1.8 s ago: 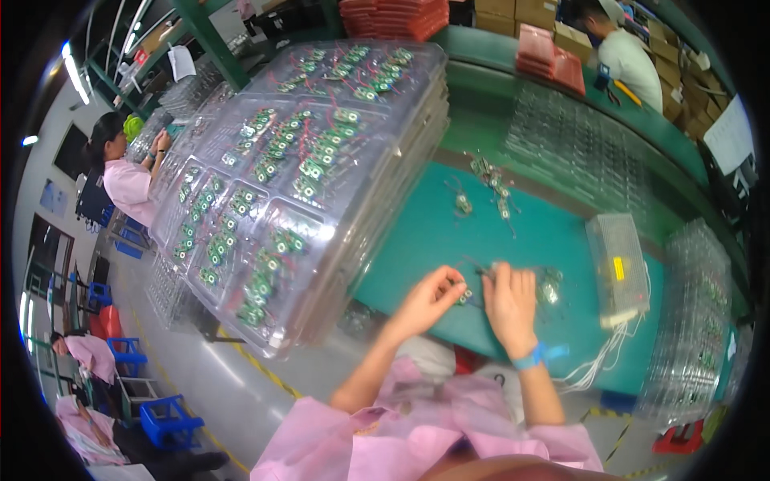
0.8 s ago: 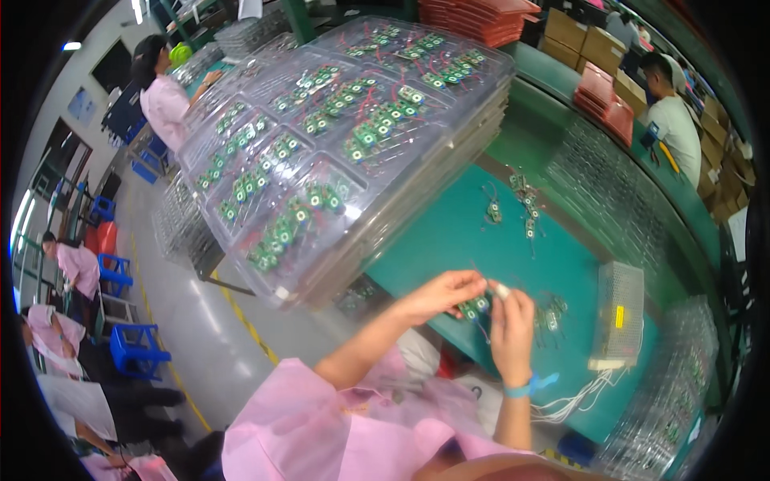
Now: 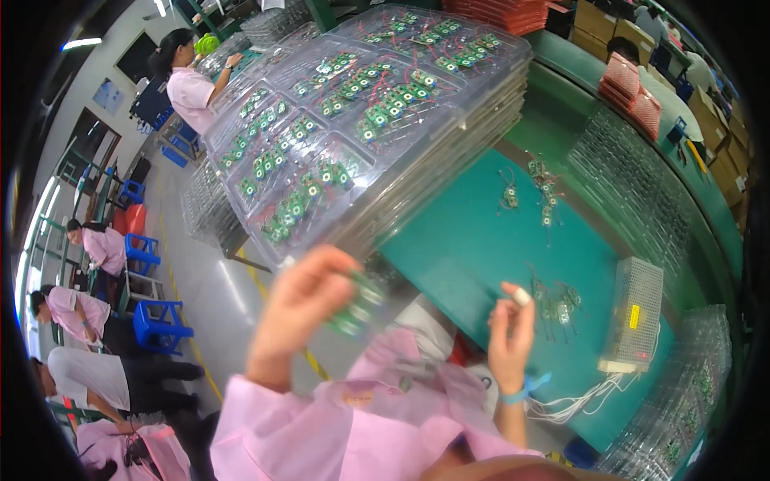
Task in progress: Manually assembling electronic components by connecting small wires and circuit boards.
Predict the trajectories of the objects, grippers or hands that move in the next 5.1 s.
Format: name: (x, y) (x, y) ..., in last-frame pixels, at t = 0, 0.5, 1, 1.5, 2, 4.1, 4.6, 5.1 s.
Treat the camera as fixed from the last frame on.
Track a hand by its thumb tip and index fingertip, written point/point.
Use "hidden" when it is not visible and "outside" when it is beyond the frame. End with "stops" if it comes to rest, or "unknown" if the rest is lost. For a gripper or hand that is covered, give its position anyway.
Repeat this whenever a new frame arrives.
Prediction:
bunch of small green wired circuit boards: (356, 307) (200, 125) (218, 133) (232, 120) stops
left hand: (340, 278)/(346, 258) (200, 115)/(202, 123) (221, 121)/(218, 130) (187, 87)/(192, 85) (130, 336)/(151, 306) (90, 281)/(99, 257) (155, 321)/(127, 299) (411, 335)/(435, 339)
right hand: (500, 311)/(505, 288) (482, 308)/(483, 289) stops

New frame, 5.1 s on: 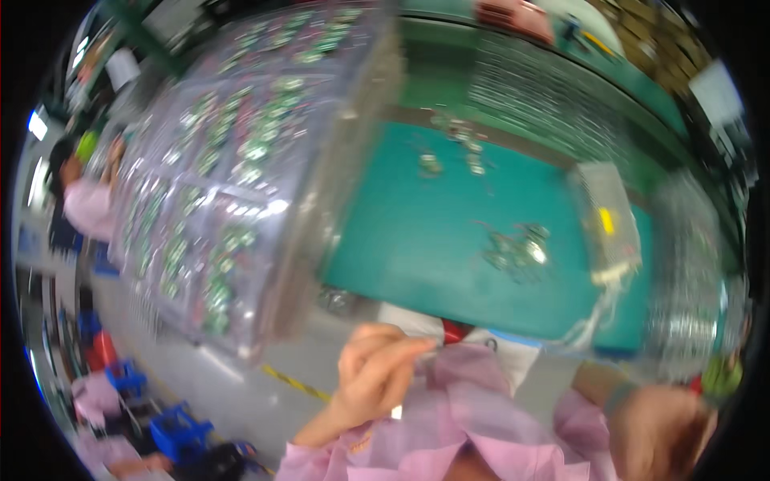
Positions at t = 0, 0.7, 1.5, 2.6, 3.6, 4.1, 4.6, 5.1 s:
bunch of small green wired circuit boards: (500, 253) (512, 249) (443, 250) (433, 249) (442, 253) (446, 255) (468, 267) (470, 272)
left hand: (409, 354)/(436, 350) (484, 271)/(495, 256) (438, 251)/(438, 249) (427, 243)/(428, 241) (451, 259)/(449, 245) (441, 250)/(437, 240) (464, 260)/(459, 252) (469, 262)/(467, 257)

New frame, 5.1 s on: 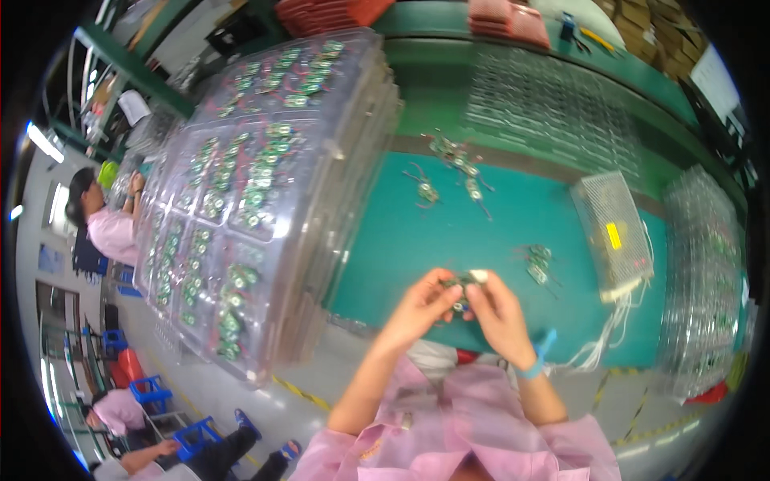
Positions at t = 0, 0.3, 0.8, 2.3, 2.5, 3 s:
bunch of small green wired circuit boards: (461, 298) (457, 303) (462, 291) (167, 181) stops
left hand: (458, 289)/(458, 284) (459, 294)/(459, 289) (461, 293)/(460, 280) (164, 171)/(164, 177) (160, 170)/(159, 175) (164, 197)/(163, 196)
right hand: (473, 293)/(466, 278) (489, 286)/(479, 265) (483, 288)/(481, 270) (476, 279)/(472, 278) stops

